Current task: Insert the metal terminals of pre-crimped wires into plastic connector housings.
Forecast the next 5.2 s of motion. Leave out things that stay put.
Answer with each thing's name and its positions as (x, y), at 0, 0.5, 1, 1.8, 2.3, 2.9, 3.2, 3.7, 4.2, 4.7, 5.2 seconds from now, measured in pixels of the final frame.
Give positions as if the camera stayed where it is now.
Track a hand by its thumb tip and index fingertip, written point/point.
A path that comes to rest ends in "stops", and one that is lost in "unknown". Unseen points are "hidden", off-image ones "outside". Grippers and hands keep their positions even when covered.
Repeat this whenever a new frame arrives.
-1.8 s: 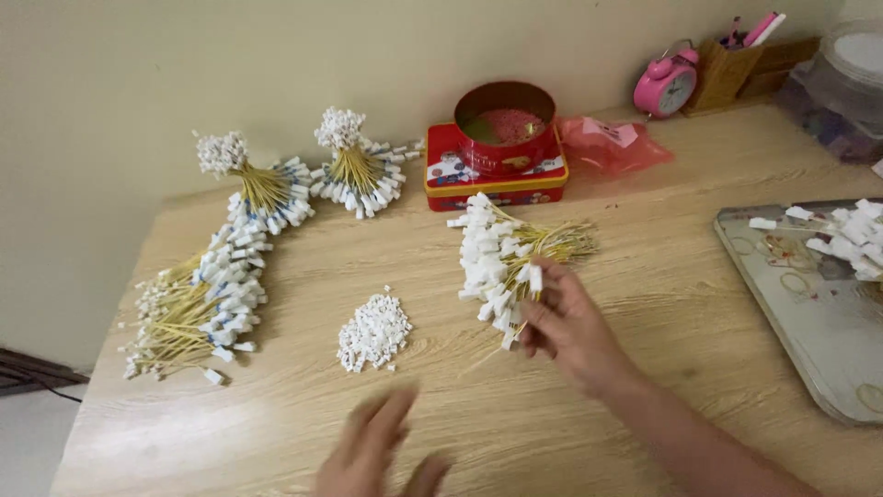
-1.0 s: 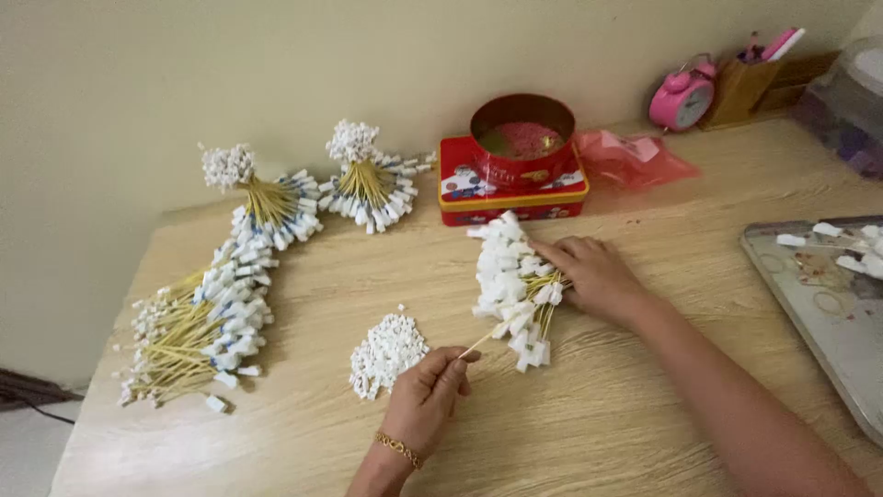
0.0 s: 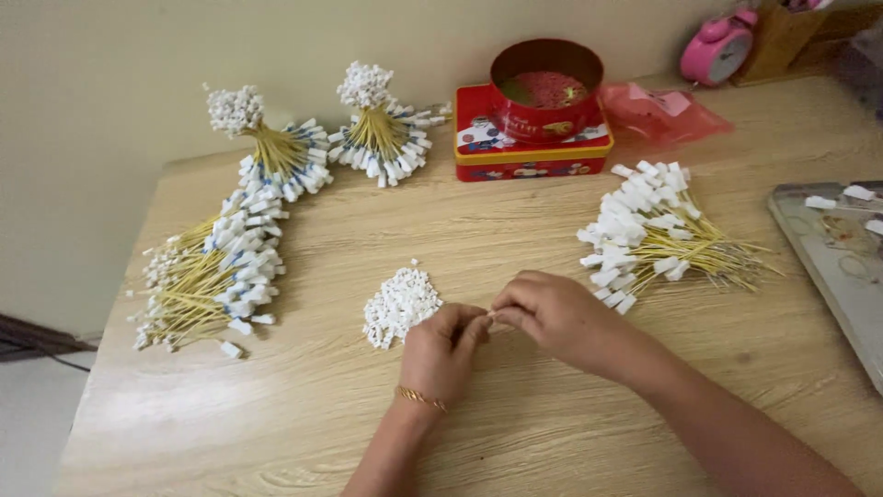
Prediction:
yellow wire with white connector: (497, 319) (481, 307) (475, 304) (477, 305) (476, 306) (496, 291) (498, 289) (490, 306) (491, 312) (495, 310) (500, 314)
left hand: (482, 322)/(481, 316) (464, 311)/(473, 312) (453, 308)/(463, 305) (452, 305)/(467, 307) (455, 306)/(467, 312) (408, 262)/(403, 258) (409, 266)/(404, 268) (445, 306)/(452, 298) (449, 311)/(461, 303) (450, 312)/(461, 303) (459, 316)/(468, 307)
right hand: (499, 321)/(498, 307) (484, 311)/(487, 304) (481, 303)/(480, 309) (482, 303)/(483, 305) (480, 307)/(478, 308) (482, 294)/(481, 298) (484, 292)/(483, 296) (484, 306)/(481, 308) (484, 312)/(486, 316) (484, 310)/(486, 317) (487, 314)/(493, 320)

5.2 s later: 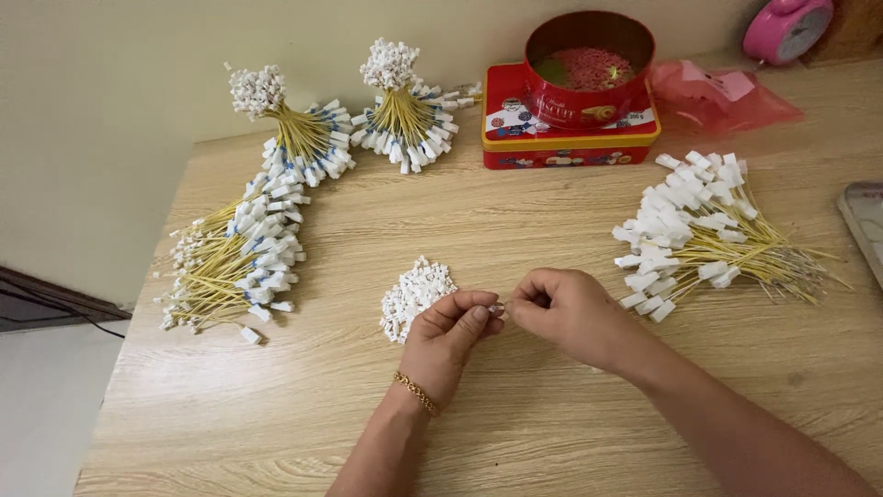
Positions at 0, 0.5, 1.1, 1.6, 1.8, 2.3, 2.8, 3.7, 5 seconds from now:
bundle of yellow wires with white connectors: (704, 237) (704, 237) (704, 237) (704, 237) (704, 237) (704, 237) (704, 237) (731, 221) (697, 237)
yellow wire with white connector: (524, 311) (522, 313) (523, 311) (522, 313) (524, 316) (518, 311) (531, 308) (572, 341) (565, 357)
small white connector housing: (494, 309) (493, 310) (494, 309) (494, 311) (493, 312) hidden hidden hidden (498, 360)
left hand: (481, 310)/(492, 301) (481, 311)/(492, 301) (484, 310)/(491, 301) (484, 311)/(491, 304) (483, 312)/(490, 307) (481, 313)/(485, 304) (488, 314)/(490, 306) (505, 336)/(507, 325) (505, 297)/(490, 260)
right hand: (511, 311)/(517, 316) (509, 314)/(512, 315) (510, 309)/(513, 313) (505, 312)/(508, 315) (505, 314)/(507, 316) (503, 309)/(509, 305) (536, 296)/(541, 297) (668, 227)/(719, 226) (600, 234)/(585, 215)

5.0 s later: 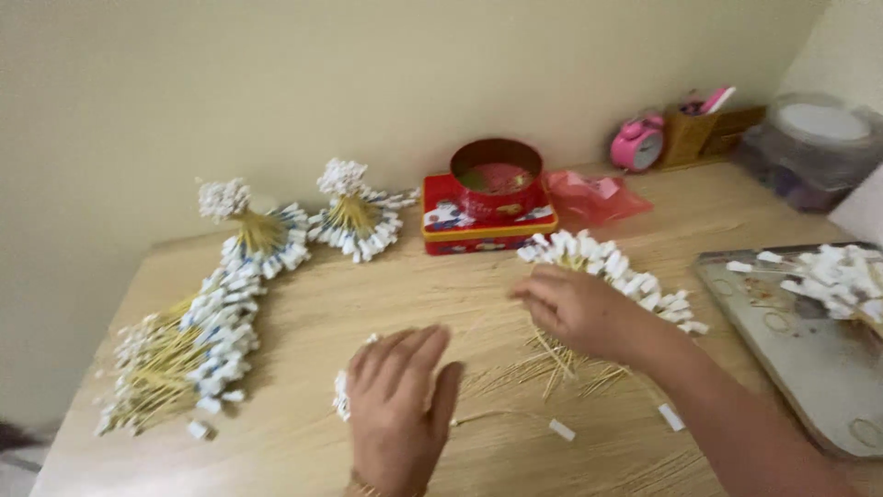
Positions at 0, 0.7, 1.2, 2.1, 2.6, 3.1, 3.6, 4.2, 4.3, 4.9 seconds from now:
yellow wire with white connector: (494, 311) (443, 372) (465, 371) (451, 364) (450, 372) (443, 375) (451, 369) (458, 374) stops
small white connector housing: hidden hidden hidden hidden hidden hidden hidden hidden (421, 375) (443, 376)
left hand: (453, 364)/(438, 333) (447, 390)/(447, 367) (449, 393)/(450, 389) (428, 375)/(441, 368) (430, 375)/(438, 371) (424, 373)/(430, 375) (399, 382)/(394, 374) (413, 376)/(408, 375) (417, 376)/(414, 374) (433, 382)/(445, 368)
right hand: (525, 305)/(513, 291) (487, 374)/(477, 357) (508, 349)/(501, 356) (452, 364)/(460, 368) (450, 365)/(453, 376) (444, 375)/(443, 380) (449, 374)/(452, 379) (451, 376)/(457, 383) stops

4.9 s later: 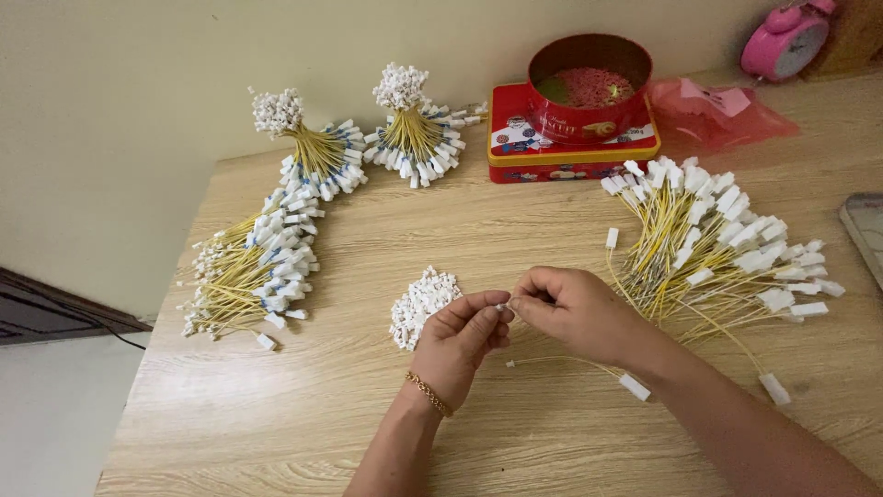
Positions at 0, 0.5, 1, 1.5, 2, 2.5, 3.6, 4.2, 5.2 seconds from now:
yellow wire with white connector: (527, 305) (531, 306) (536, 308) (533, 309) (591, 331) (523, 340) stops
yellow wire with white connector: hidden hidden hidden hidden hidden (541, 276) (508, 289) (502, 299) (526, 297)
small white connector housing: (502, 306) (501, 308) (502, 310) (500, 313) hidden hidden (482, 346) stops
left hand: (492, 311)/(506, 299) (485, 308)/(496, 297) (490, 310)/(500, 302) (489, 311)/(497, 304) (509, 334)/(510, 327) (525, 294)/(538, 275) (467, 291)/(490, 288) (474, 296)/(484, 294) (449, 350)/(445, 341)
right hand: (515, 305)/(523, 314) (517, 309)/(522, 312) (516, 315)/(524, 315) (507, 311)/(516, 313) (600, 228)/(624, 209) (553, 249)/(534, 239) (505, 291)/(514, 292) (500, 303)/(507, 302) (510, 303)/(515, 303)

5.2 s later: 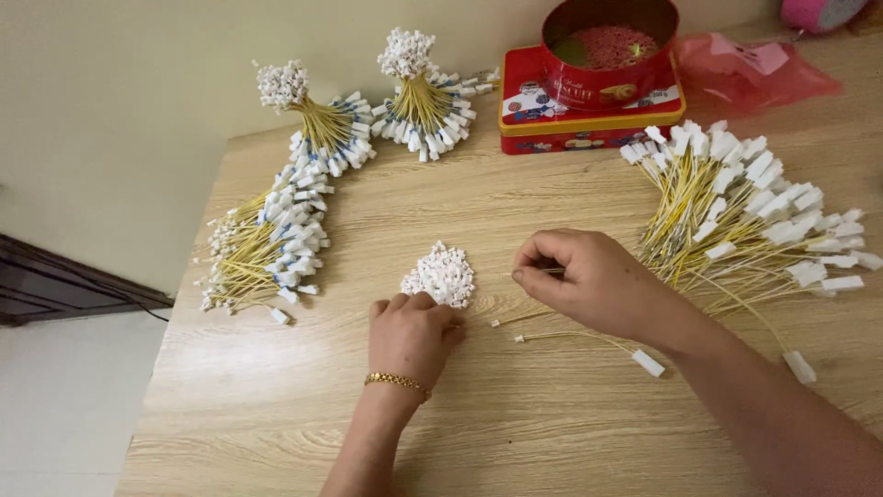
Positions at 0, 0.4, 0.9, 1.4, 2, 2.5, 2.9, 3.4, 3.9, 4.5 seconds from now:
yellow wire with white connector: (538, 275) (535, 276) (532, 285) (537, 284) (539, 288) (533, 296) (571, 313) (552, 357) stops
yellow wire with white connector: (756, 312) (756, 312) (756, 312) (756, 312) (756, 312) (756, 312) (756, 312) (768, 288) (690, 276) (564, 295)
small white connector housing: hidden (482, 288) (498, 285) (501, 290) (504, 293) hidden hidden hidden hidden hidden
left hand: (460, 328)/(456, 319) (477, 297)/(475, 293) (487, 290)/(490, 277) (487, 295)/(494, 282) (491, 298)/(498, 285) (498, 306)/(505, 295) (540, 348)/(535, 303) (514, 356)/(519, 341) (559, 334)/(544, 279) (494, 316)/(499, 310)
right hand: (521, 280)/(527, 281) (521, 281)/(527, 285) (521, 290)/(526, 291) (522, 293)/(530, 291) (522, 299)/(526, 289) (517, 303)/(526, 296) (729, 270)/(743, 264) (805, 329)/(827, 325) (701, 285)/(715, 235) (609, 300)/(605, 241)

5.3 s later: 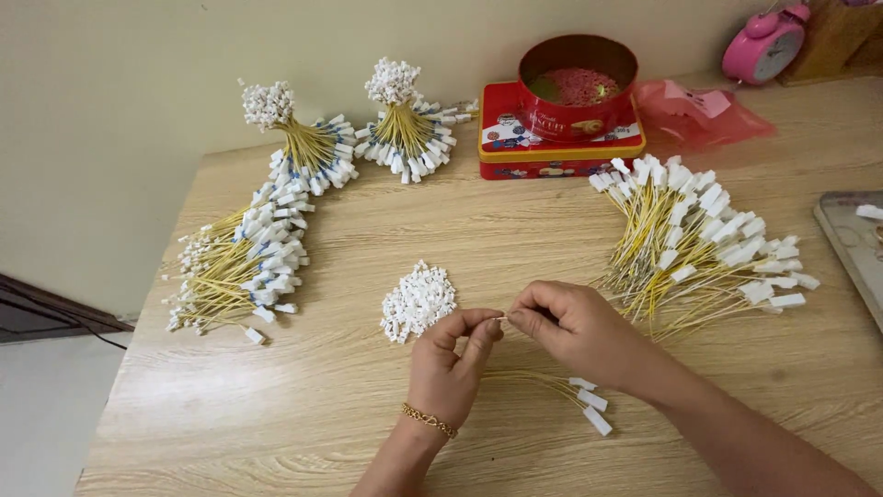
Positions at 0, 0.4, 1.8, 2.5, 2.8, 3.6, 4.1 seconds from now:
yellow wire with white connector: (519, 319) (528, 318) (532, 315) (528, 321) (529, 323) (536, 327) (533, 330)
left hand: (492, 326)/(498, 319) (466, 313)/(472, 299) (482, 318)/(491, 306) (485, 327)/(488, 314) (490, 331)/(493, 319) stops
right hand: (514, 318)/(517, 323) (516, 322)/(520, 317) (520, 317)/(522, 318) (518, 324)/(523, 325) (517, 325)/(523, 331) (524, 334)/(528, 321) (522, 330)/(525, 326)

